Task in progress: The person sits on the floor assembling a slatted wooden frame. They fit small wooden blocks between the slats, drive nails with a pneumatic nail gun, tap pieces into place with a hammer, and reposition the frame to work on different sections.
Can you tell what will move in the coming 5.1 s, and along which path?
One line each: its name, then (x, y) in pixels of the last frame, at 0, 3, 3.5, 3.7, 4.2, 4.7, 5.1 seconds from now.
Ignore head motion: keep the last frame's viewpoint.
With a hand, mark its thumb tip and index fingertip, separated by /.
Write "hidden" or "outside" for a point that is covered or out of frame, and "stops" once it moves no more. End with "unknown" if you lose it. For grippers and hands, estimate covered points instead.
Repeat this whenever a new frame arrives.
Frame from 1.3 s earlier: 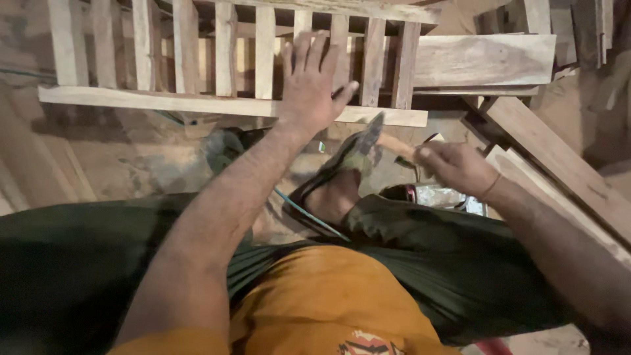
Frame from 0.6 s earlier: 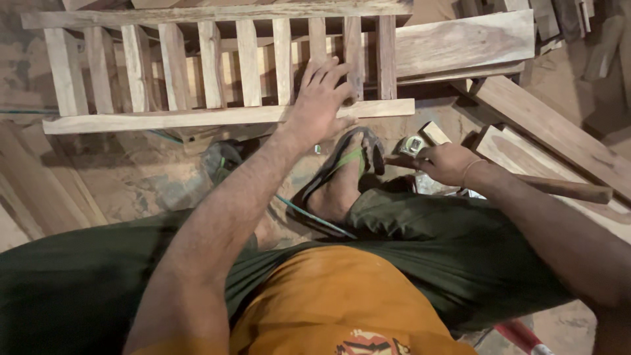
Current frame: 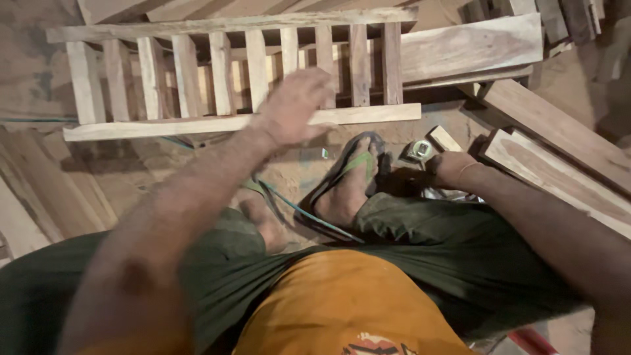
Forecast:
slatted wooden frame: (242, 73) (343, 35) (407, 47) (385, 48) (362, 54) (366, 48) (383, 40)
wooden-handled hammer: (463, 175) (454, 174) (454, 174) (454, 174) (433, 162) (452, 159) (332, 51)
left hand: (331, 131)/(329, 93) (349, 8)/outside (220, 60)/outside (186, 69)/(166, 31) (205, 73)/(190, 47) (206, 64)/(183, 23) (226, 51)/(213, 22)
right hand: (422, 181)/(428, 174) outside (480, 64)/(489, 50) (408, 103)/(412, 84) (382, 146)/(390, 139) (402, 156)/(403, 147) (350, 119)/(349, 95)

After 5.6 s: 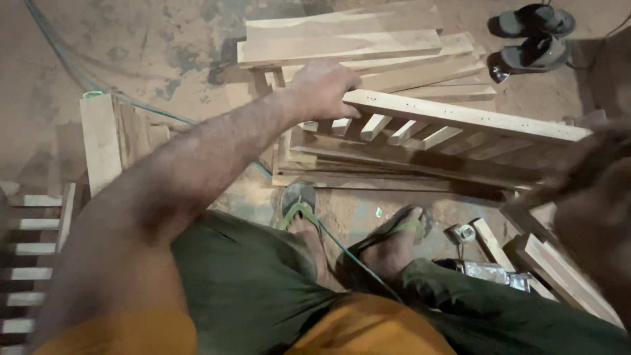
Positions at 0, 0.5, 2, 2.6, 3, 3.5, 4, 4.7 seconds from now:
slatted wooden frame: (468, 140) (489, 146) (473, 140) (480, 145) (477, 145) (465, 161) (454, 165) (444, 133)
wooden-handled hammer: (587, 163) (509, 120) (388, 261) (400, 279) (401, 280) (408, 274) stops
left hand: (356, 116)/(352, 94) (353, 120)/(353, 100) (360, 90)/(363, 70) (352, 113)/(349, 89) (348, 113)/(345, 88) (329, 192)/(334, 170) (327, 207)/(334, 188) (338, 177)/(337, 152)
right hand: (504, 186)/(513, 182) (517, 171)/(521, 169) (378, 276)/(384, 273) (374, 281)/(363, 269) (372, 275)/(375, 272) (584, 207)/(552, 194) (502, 196)/(498, 196) (374, 257)/(391, 243)

